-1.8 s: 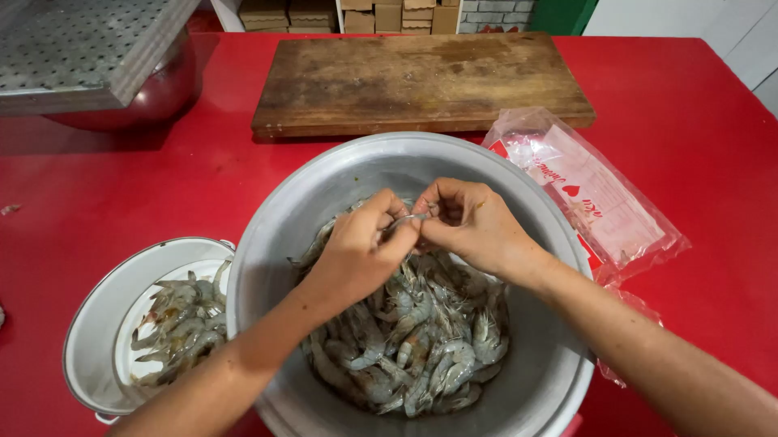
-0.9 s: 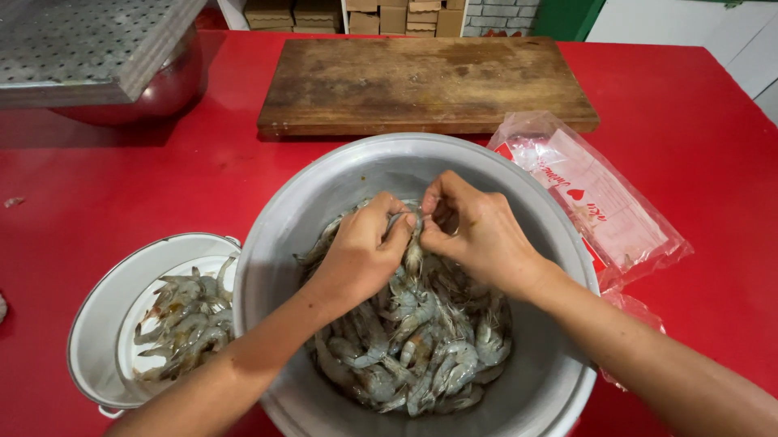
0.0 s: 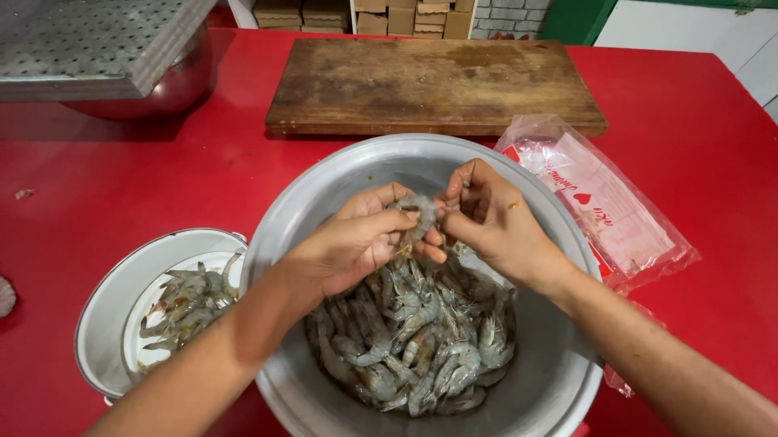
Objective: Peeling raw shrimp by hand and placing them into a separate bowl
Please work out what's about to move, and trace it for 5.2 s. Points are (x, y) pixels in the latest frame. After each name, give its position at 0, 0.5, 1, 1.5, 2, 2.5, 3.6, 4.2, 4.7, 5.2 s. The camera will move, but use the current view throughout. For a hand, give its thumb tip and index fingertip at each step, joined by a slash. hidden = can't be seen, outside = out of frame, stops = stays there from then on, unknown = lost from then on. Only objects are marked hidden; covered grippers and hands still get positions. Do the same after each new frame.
raw grey shrimp: (421, 216) (427, 219) (417, 220) (414, 224) (417, 238) (417, 221) (409, 232) (410, 230) (410, 232) (420, 238)
left hand: (418, 218)/(426, 209) (437, 231)/(424, 229) (419, 216)/(426, 220) (413, 231)/(420, 210) (407, 233)/(411, 224) (415, 231)/(414, 223) (412, 233)/(409, 230) (418, 234)/(406, 231) (420, 242)/(411, 233) (414, 240)/(410, 222)
right hand: (439, 215)/(448, 194) (436, 216)/(448, 201) (440, 213)/(443, 200) (443, 206)/(448, 199) (424, 235)/(422, 222) (421, 236)/(430, 220) (415, 248)/(431, 246) (413, 244)/(432, 247) (413, 240)/(429, 240) (431, 219)/(428, 225)

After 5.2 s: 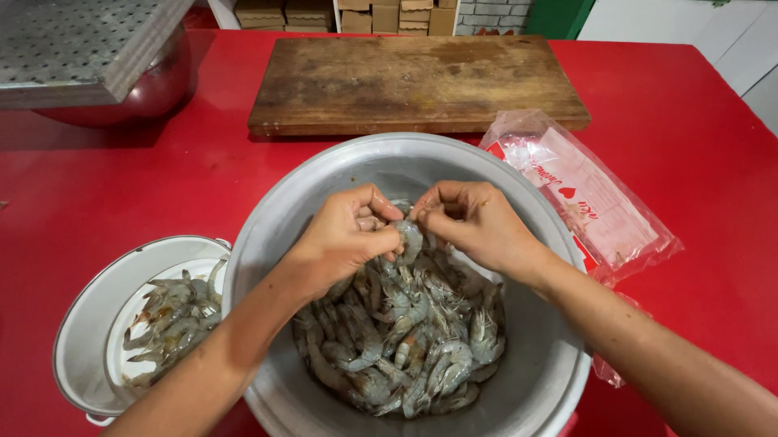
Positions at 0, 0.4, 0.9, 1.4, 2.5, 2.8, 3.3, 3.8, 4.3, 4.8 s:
raw grey shrimp: (408, 237) (404, 232) (408, 232) (360, 208) (397, 225) (404, 225) (395, 205) (389, 202) (392, 212) (407, 222)
left hand: (402, 239)/(398, 221) (404, 238)/(395, 220) (403, 234)/(403, 212) (371, 208)/(362, 202) (407, 237)/(396, 222) (400, 223)/(399, 209) (399, 214)/(399, 225) (400, 203)/(399, 220) (402, 228)/(397, 216) (418, 236)/(410, 222)
right hand: (419, 218)/(416, 223) (415, 232)/(412, 230) (420, 225)/(413, 230) (413, 248)/(418, 242) (405, 231)/(402, 213) (417, 217)/(415, 225) (406, 211)/(402, 210) (426, 199)/(416, 193) (404, 224)/(408, 224) (416, 231)/(426, 226)

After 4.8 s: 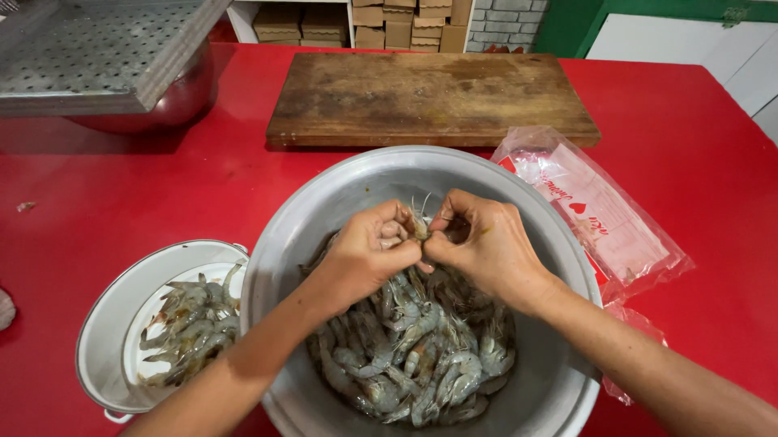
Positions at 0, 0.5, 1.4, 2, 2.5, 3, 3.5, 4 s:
raw grey shrimp: (419, 231) (418, 237) (416, 226) (415, 223) (411, 226) (412, 219) (397, 231) (176, 221)
left hand: (430, 245)/(422, 231) (420, 245)/(416, 233) (422, 239)/(419, 227) (419, 235)/(411, 229) (414, 247)/(418, 222) (412, 229)/(413, 213) (400, 235)/(413, 215) (165, 222)/(172, 206)
right hand: (428, 240)/(437, 235) (443, 216)/(430, 233) (426, 235)/(422, 245) (421, 240)/(432, 245) (449, 216)/(441, 213) (449, 220)/(435, 226) (524, 208)/(502, 225) (641, 302)/(627, 295)

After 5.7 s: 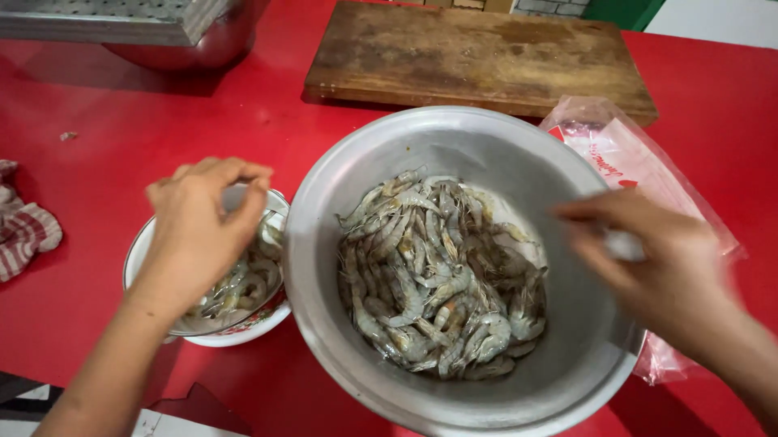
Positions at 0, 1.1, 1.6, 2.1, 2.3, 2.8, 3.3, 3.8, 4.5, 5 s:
raw grey shrimp: hidden (446, 209) (450, 221) (446, 197) (445, 183) (447, 204) (442, 207) (444, 212) (437, 204) (444, 207)
left hand: (266, 184)/(275, 186) (432, 206)/(419, 218) (447, 234)/(434, 244) (448, 214)/(423, 231) (452, 204)/(433, 213) (460, 209)/(437, 222) (450, 209)/(438, 222) (447, 216)/(443, 221) (456, 218)/(442, 213) (448, 217)/(448, 205)
right hand: (580, 238)/(563, 216) (458, 239)/(455, 218) (456, 239)/(449, 210) (466, 216)/(467, 189) (468, 204)/(466, 190) (453, 206)/(475, 220) (455, 214)/(464, 220) (469, 206)/(470, 205) (463, 214)/(463, 198) (461, 213)/(469, 203)

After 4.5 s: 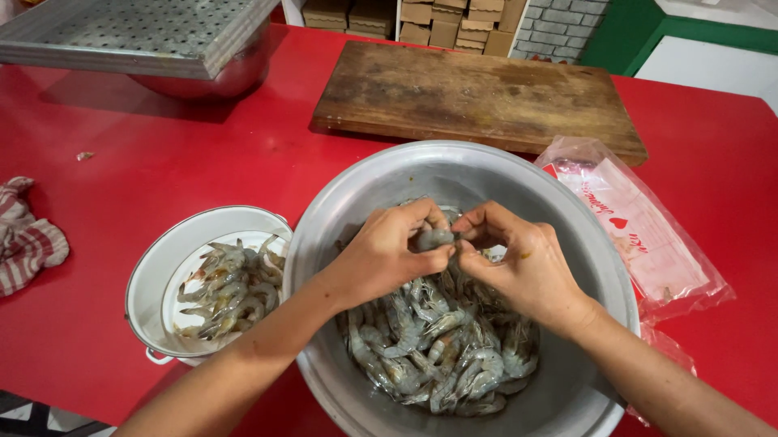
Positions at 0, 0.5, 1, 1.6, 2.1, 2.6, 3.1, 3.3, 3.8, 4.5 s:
raw grey shrimp: (435, 238) (442, 242) (437, 251) (434, 235) (437, 231) (440, 226) (434, 227) (434, 227) (435, 224) (437, 221)
left hand: (453, 253)/(439, 247) (445, 252)/(445, 240) (445, 263)/(438, 250) (443, 254)/(439, 244) (450, 249)/(447, 243) (445, 241)/(447, 238) (452, 244)/(445, 237) (453, 244)/(448, 235) (451, 241)/(447, 232) (449, 236)/(451, 228)
right hand: (460, 249)/(460, 234) (458, 247)/(466, 238) (453, 255)/(458, 250) (454, 257)/(455, 240) (460, 251)/(456, 238) (466, 248)/(462, 231) (450, 240)/(450, 225) (451, 235)/(453, 228) (454, 250)/(454, 231) (457, 244)/(459, 229)

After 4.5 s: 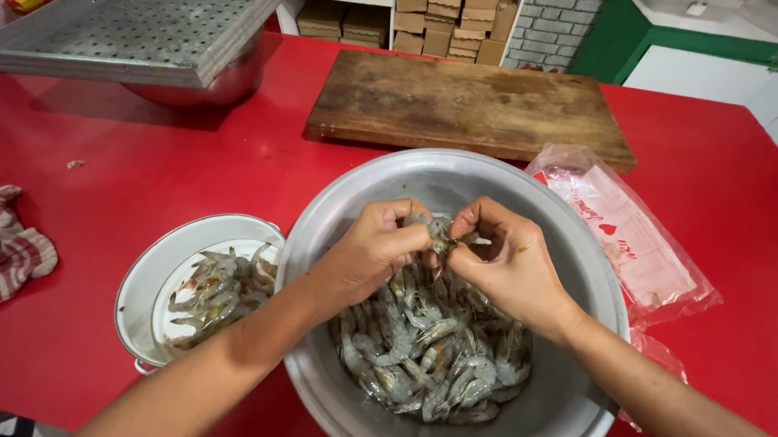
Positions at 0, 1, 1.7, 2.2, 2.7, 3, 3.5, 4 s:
raw grey shrimp: (430, 228) (418, 225) (426, 250) (434, 255) (419, 234) (421, 233) stops
shrimp shell piece: (467, 240) (640, 265) hidden hidden (629, 271) stops
left hand: (442, 243)/(444, 235) (424, 232)/(429, 241) (427, 256)/(422, 266) (423, 258)/(412, 272) (422, 243)/(421, 257) (423, 243)/(413, 257) (426, 239)/(428, 246) (425, 242)/(431, 240)
right hand: (449, 251)/(452, 236) (667, 268)/(634, 248) (637, 310)/(630, 276) (605, 275)/(599, 252) (426, 260)/(430, 238) (425, 252)/(436, 245) (434, 243)/(433, 233) (442, 235)/(441, 230)

